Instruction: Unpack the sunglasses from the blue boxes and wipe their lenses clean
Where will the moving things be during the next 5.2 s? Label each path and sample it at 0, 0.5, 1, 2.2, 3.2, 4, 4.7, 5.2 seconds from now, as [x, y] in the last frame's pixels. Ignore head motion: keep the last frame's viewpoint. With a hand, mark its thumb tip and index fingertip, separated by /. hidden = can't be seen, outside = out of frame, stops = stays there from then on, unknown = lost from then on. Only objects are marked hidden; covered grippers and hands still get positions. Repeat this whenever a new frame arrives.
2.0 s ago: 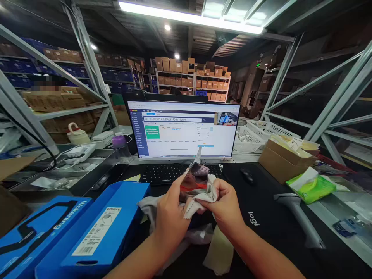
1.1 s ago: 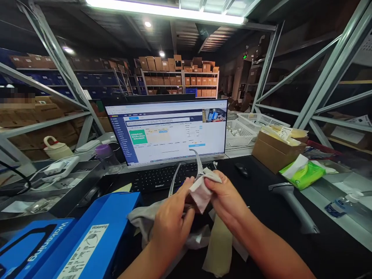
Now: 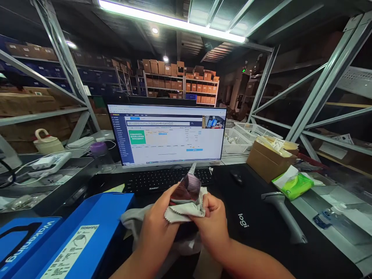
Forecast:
mirrored sunglasses: [187, 189] [187, 192] [178, 192] [190, 195] [186, 199] [182, 194] [189, 212] [186, 212]
small light-grey cleaning cloth: [187, 209] [189, 211] [189, 214] [190, 216] [197, 194] [210, 194] [195, 225] [192, 223]
left hand: [179, 205]/[180, 186] [178, 205]/[181, 183] [172, 203]/[176, 184] [184, 211]/[185, 186] [179, 209]/[188, 188] [166, 196]/[171, 180] [183, 210]/[193, 206] [178, 210]/[192, 206]
right hand: [185, 211]/[209, 218] [184, 212]/[209, 221] [189, 214]/[208, 222] [183, 215]/[191, 201] [197, 192]/[206, 197] [220, 198]/[232, 196] [205, 222]/[211, 223] [199, 222]/[210, 226]

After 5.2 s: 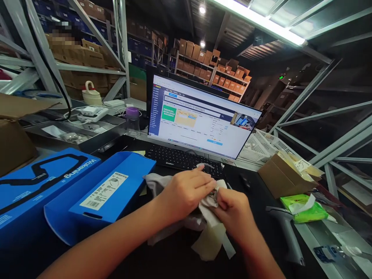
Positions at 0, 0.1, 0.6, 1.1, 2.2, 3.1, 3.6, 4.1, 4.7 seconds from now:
mirrored sunglasses: [210, 191] [209, 194] [203, 173] [210, 169] [221, 173] [218, 171] [218, 174] [217, 183] [221, 186]
small light-grey cleaning cloth: [212, 203] [223, 202] [222, 191] [219, 194] [228, 189] [217, 189] [215, 191] [233, 182] [237, 182]
left hand: [207, 187]/[219, 188] [204, 185]/[217, 184] [214, 194]/[220, 190] [205, 216]/[211, 183] [213, 190]/[213, 187] [213, 188]/[212, 186] [215, 189]/[213, 189] [214, 191]/[216, 190] [215, 193]/[216, 193]
right hand: [217, 204]/[229, 211] [222, 211]/[238, 212] [221, 203]/[231, 213] [225, 202]/[237, 206] [231, 189]/[246, 199] [215, 189]/[233, 195] [215, 189]/[231, 199] [240, 172]/[241, 181] [237, 177]/[245, 187]

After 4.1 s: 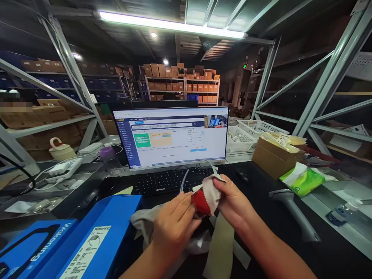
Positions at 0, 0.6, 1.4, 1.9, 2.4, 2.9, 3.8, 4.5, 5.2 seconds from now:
mirrored sunglasses: [198, 200] [201, 202] [191, 202] [200, 212] [202, 220] [205, 225] [205, 228] [197, 205] [188, 195]
small light-grey cleaning cloth: [212, 192] [215, 191] [241, 187] [210, 224] [214, 229] [222, 217] [219, 229] [230, 179] [215, 198]
left hand: [197, 209]/[199, 208] [197, 212]/[198, 211] [178, 211]/[186, 212] [202, 227]/[197, 233] [203, 227]/[202, 231] [203, 227]/[204, 224] [209, 239]/[206, 229] [188, 214]/[191, 214] [196, 210]/[187, 210]
right hand: [213, 180]/[222, 186] [211, 187]/[227, 191] [243, 197]/[263, 196] [216, 222]/[219, 221] [209, 234]/[222, 215] [217, 230]/[226, 208] [211, 229]/[226, 212] [235, 177]/[247, 179] [211, 182]/[207, 185]

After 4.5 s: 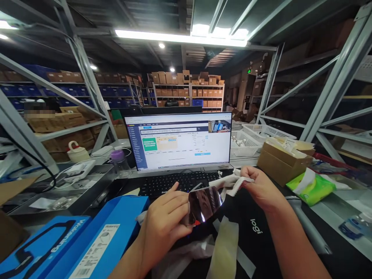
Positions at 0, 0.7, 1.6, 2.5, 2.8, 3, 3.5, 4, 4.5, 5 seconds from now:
mirrored sunglasses: [201, 206] [192, 196] [205, 196] [204, 194] [196, 191] [194, 192] [201, 198] [201, 197] [172, 173] [179, 188]
small light-grey cleaning cloth: [232, 183] [200, 208] [184, 210] [206, 212] [214, 209] [216, 208] [223, 197] [220, 192] [228, 212] [228, 212]
left hand: [192, 214]/[195, 214] [200, 211]/[191, 211] [197, 215]/[198, 220] [208, 215]/[198, 224] [193, 209]/[192, 209] [191, 208]/[189, 209] [204, 215]/[199, 216] [201, 210]/[195, 208] [171, 191]/[172, 190] [159, 183]/[181, 183]
right hand: [238, 181]/[250, 183] [214, 185]/[210, 187] [189, 213]/[208, 176] [190, 212]/[202, 180] [193, 211]/[198, 180] [195, 216]/[200, 183] [208, 195]/[209, 179] [214, 171]/[207, 178] [211, 191]/[206, 180] [199, 198]/[201, 201]

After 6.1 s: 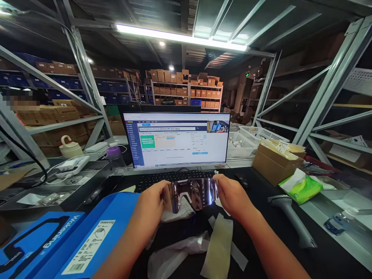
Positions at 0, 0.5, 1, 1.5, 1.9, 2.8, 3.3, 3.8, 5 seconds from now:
mirrored sunglasses: [192, 195] [197, 187] [198, 202] [234, 166] [239, 174] [232, 177] [233, 186] [235, 192] [195, 229]
left hand: [168, 195]/[174, 195] [168, 197]/[169, 205] [173, 193]/[176, 195] [213, 220]/[213, 216] [224, 216]/[221, 209] [152, 226]/[158, 206] [180, 214]/[183, 217] [177, 219]/[180, 220] [168, 234]/[172, 237]
right hand: [217, 183]/[212, 185] [226, 187]/[223, 193] [226, 191]/[213, 188] [242, 183]/[242, 188] [246, 190]/[244, 195] [238, 197]/[236, 203] [235, 204]/[233, 210] [233, 210]/[232, 216] unknown

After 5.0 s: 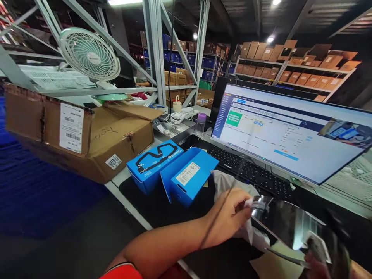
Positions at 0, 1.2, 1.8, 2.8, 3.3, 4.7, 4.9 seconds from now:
mirrored sunglasses: [296, 231] [304, 222] [305, 222] outside [316, 257] [275, 224] [274, 220]
translucent white protective sleeve: [253, 235] [226, 225] [228, 220] [274, 204] [282, 204] [254, 191] [251, 189]
left hand: [261, 211]/[253, 213] [264, 277]/[268, 262] [254, 238]/[253, 245] [274, 216]/[298, 232] [277, 227]/[278, 224] [247, 208]/[245, 214] [244, 202]/[235, 205]

